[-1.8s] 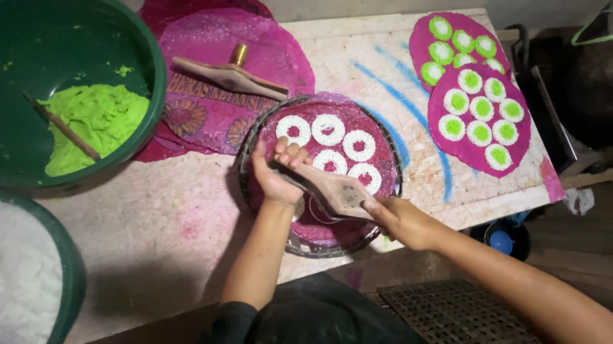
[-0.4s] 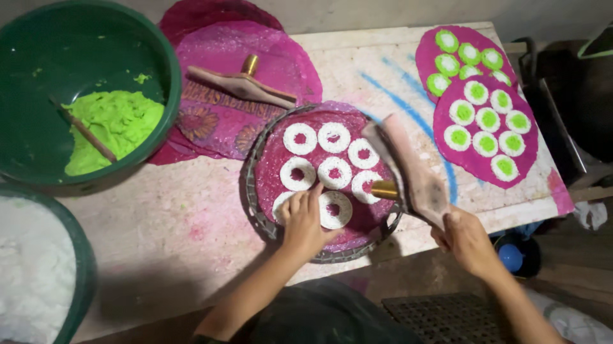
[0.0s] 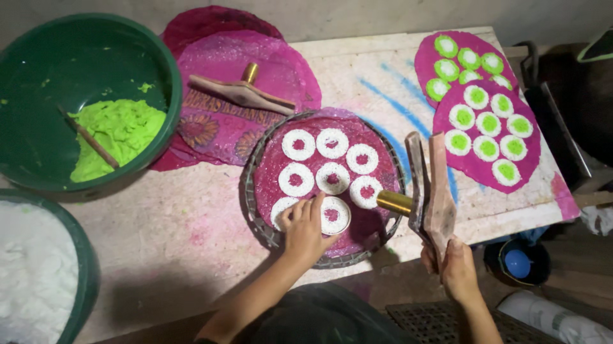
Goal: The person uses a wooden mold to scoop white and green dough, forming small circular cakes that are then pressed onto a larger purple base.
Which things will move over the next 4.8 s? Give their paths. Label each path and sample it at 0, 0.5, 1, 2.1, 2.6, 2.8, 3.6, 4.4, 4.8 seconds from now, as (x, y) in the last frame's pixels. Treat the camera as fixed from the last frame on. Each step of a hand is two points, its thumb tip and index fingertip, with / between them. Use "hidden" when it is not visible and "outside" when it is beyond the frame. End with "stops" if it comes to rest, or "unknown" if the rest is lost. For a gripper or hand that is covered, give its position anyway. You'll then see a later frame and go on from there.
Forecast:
wooden press for white dough: (433, 205) (337, 143) (273, 77) (287, 83) stops
wooden press for green dough: (242, 95) (242, 95) (242, 95) (299, 262) (121, 278) (37, 286) (12, 188) (26, 124) (31, 125)
thin white plastic ring: (330, 216) (223, 224) (200, 259) (208, 252) stops
wooden spatula for green dough: (91, 140) (91, 140) (91, 140) (91, 140) (91, 140) (91, 140) (91, 140) (81, 126) (95, 141)
left hand: (339, 236)/(321, 192) (244, 238)/(198, 202) (220, 270)/(176, 239) (332, 282)/(345, 233) (130, 321)/(148, 281) (54, 311)/(86, 288) (13, 203)/(24, 206) (2, 124)/outside (5, 124)/outside
right hand: (458, 239)/(426, 245) (356, 192)/(354, 183) (283, 88)/(298, 77) (363, 247)/(357, 236) (329, 283)/(327, 271) (263, 250)/(255, 234) outside (101, 125)/(105, 119) (111, 149)/(114, 146)

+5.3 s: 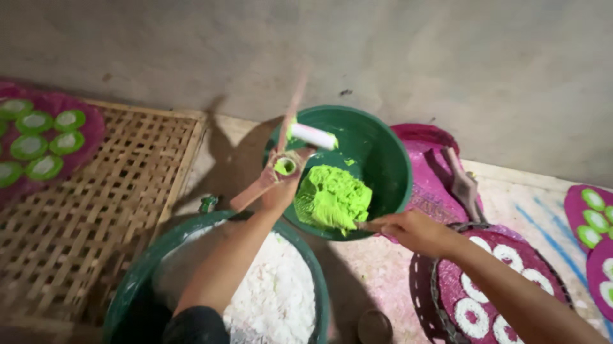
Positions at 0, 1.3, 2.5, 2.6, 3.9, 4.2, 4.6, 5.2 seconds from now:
wooden press for green dough: (284, 164) (292, 163) outside outside (550, 314) (560, 306) (559, 284) (566, 270)
wooden spatula for green dough: (359, 226) (324, 208) (311, 209) stops
left hand: (303, 166)/(294, 153) (303, 176)/(298, 156) (409, 334)/(405, 313) outside/(449, 338) (490, 249)/(506, 261) (526, 241)/(539, 250) (515, 224)/(524, 230) (525, 211)/(533, 215)
right hand: (380, 231)/(361, 224) (345, 233)/(337, 215) outside outside (581, 340)/outside (580, 330)/(549, 337) (587, 309)/(576, 337) (582, 290)/(556, 310)

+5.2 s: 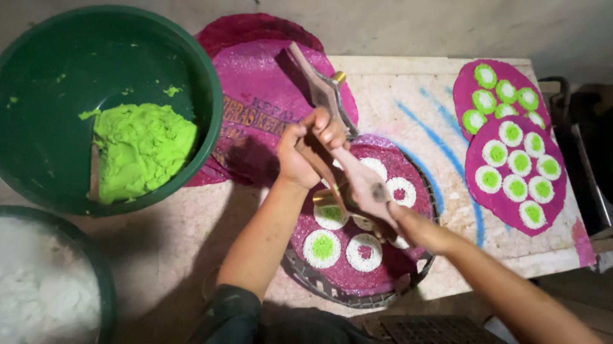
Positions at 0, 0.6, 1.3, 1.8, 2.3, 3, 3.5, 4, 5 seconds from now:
wooden press for green dough: (364, 188) (356, 159) (395, 155) (387, 157) (396, 198) (389, 239) (383, 247) (416, 241) (435, 216)
left hand: (302, 129)/(314, 132) (297, 105)/(307, 113) (338, 100)/(347, 110) (336, 96)/(346, 108) (344, 140)/(350, 147) (331, 172)/(337, 180) (331, 179)/(336, 188) (365, 162)/(376, 179) (387, 144)/(395, 158)
right hand: (389, 204)/(375, 226) (380, 173)/(388, 206) (417, 171)/(418, 202) (409, 172)/(408, 194) (418, 215)/(415, 238) (413, 256)/(413, 288) (403, 264)/(401, 272) (441, 257)/(429, 284) (452, 232)/(446, 260)

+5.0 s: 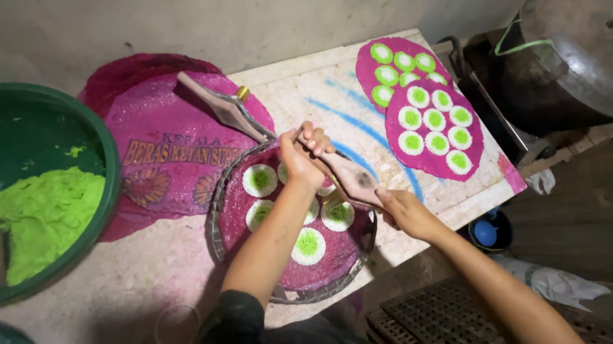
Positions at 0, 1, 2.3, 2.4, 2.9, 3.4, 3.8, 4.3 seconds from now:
wooden press for green dough: (353, 179) (344, 159) (430, 206) (429, 204) (242, 152) (178, 161) stops
left hand: (295, 130)/(305, 140) (291, 125)/(310, 128) (315, 192)/(327, 170) (314, 192)/(326, 170) (198, 266)/(199, 243) (198, 315)/(202, 293) (235, 246)/(227, 229) (240, 229)/(227, 216)
right hand: (380, 190)/(387, 218) (369, 171)/(374, 187) (442, 239)/(411, 246) (437, 237)/(408, 246) (265, 199)/(269, 189) (219, 196)/(216, 178) (345, 191)/(350, 182) (352, 188)/(355, 187)

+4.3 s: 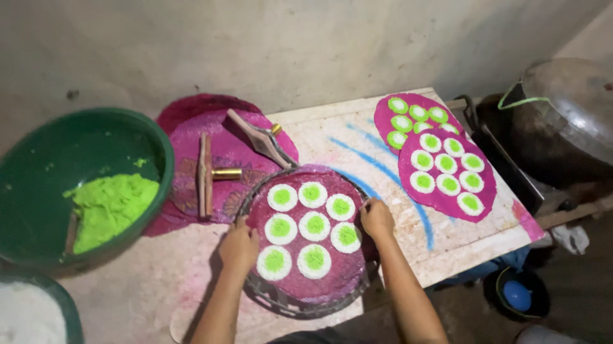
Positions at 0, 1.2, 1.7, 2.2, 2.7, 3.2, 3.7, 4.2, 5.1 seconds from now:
wooden press for white dough: (262, 141) (262, 141) (262, 141) (262, 141) (262, 141) (260, 133) (280, 112) (289, 315) (93, 336)
thin white plastic ring: (187, 324) (187, 324) (187, 324) (187, 324) (187, 324) (206, 303) (283, 240) stops
dark pink round mat with cakes: (308, 234) (415, 198) (466, 196) (471, 197) stops
left hand: (256, 232)/(247, 219) (378, 169)/(389, 159) (434, 160)/(444, 155) (294, 200)/(287, 187) (204, 304)/(187, 291) (192, 300)/(187, 297) (267, 231)/(264, 220) (303, 296)/(316, 278) outside
right hand: (361, 207)/(365, 207) (497, 174)/(495, 173) (554, 197)/(552, 194) (447, 204)/(443, 201) (257, 202)/(257, 192) (274, 149)/(283, 142) (303, 139)/(307, 128) (334, 339)/(327, 296) (214, 286)/(209, 273)

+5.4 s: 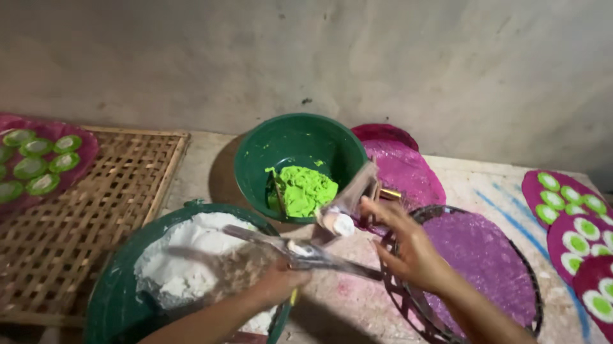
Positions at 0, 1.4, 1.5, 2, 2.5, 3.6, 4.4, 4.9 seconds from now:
wooden press for white dough: (306, 250) (174, 337) outside (42, 314) (58, 302) (118, 285) (155, 243) (146, 247)
wooden spatula for white dough: (244, 337) (244, 337) (244, 337) outside (214, 249) (202, 318) (196, 292) (209, 292)
left hand: (312, 276)/(312, 273) (212, 315)/(196, 296) (163, 327)/(142, 304) (100, 298)/(89, 281) (114, 289)/(104, 277) (156, 287)/(167, 264) (191, 243)/(186, 211) (184, 247)/(176, 204)
right hand: (373, 245)/(364, 201) outside/(311, 327) outside outside/(205, 336) (235, 281)/(227, 250) (199, 337)/(202, 313) (195, 328)/(199, 300) (214, 336)/(220, 308)

